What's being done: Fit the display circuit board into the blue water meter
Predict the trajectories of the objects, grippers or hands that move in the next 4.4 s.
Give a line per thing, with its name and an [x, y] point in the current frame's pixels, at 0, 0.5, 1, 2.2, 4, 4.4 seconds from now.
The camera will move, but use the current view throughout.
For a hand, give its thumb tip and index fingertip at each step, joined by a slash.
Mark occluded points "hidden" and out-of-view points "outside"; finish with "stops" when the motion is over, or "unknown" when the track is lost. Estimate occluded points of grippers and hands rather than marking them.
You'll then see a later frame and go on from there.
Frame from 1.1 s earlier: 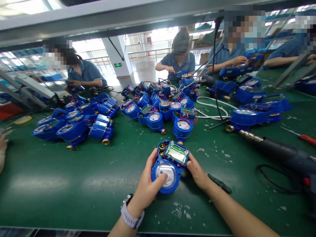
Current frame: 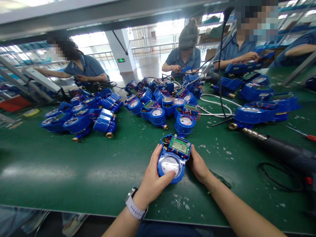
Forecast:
blue water meter with open electronics compartment: [173, 161] [176, 162] [179, 162] [176, 163] [157, 156] [153, 159]
display circuit board in blue tray: [180, 147] [184, 148] [188, 148] [184, 148] [161, 140] [157, 141]
blue water meter with brass fitting: [105, 122] [105, 122] [105, 122] [105, 122] [113, 122] [103, 124]
left hand: [173, 171]/[161, 146] [178, 172]/[166, 146] [180, 174]/[169, 147] [174, 175]/[164, 149] [107, 122]/[106, 121] [101, 125]/[95, 124]
right hand: [190, 143]/[176, 143] [187, 149]/[180, 143] [188, 149]/[181, 147] [186, 149]/[180, 145] [158, 162]/[160, 153] [155, 165]/[157, 157]

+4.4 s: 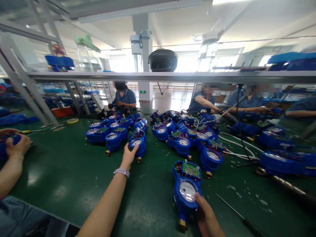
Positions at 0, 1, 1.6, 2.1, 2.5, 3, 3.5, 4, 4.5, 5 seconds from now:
blue water meter with open electronics compartment: [187, 188] [196, 219] [198, 213] [198, 213] [199, 212] [199, 218] [182, 198] [176, 194] [182, 185] [174, 191]
display circuit board in blue tray: [191, 170] [210, 205] [220, 218] [219, 228] [220, 227] [220, 221] [201, 205] [197, 205] [208, 204] [190, 187]
left hand: [137, 144]/[131, 141] outside/[190, 198] [195, 231]/[193, 197] [196, 232]/[192, 197] [196, 232]/[192, 197] [196, 236]/[199, 208] [179, 215]/[180, 192] [170, 207]/[177, 187] [180, 201]/[189, 195] [175, 195]/[178, 191]
right hand: [193, 195]/[188, 188] [204, 207]/[207, 183] [218, 228]/[235, 207] outside/[221, 208] outside/[220, 208] [214, 235]/[220, 203] [195, 220]/[204, 187] [201, 215]/[202, 185] [209, 218]/[207, 192] [197, 208]/[197, 182]

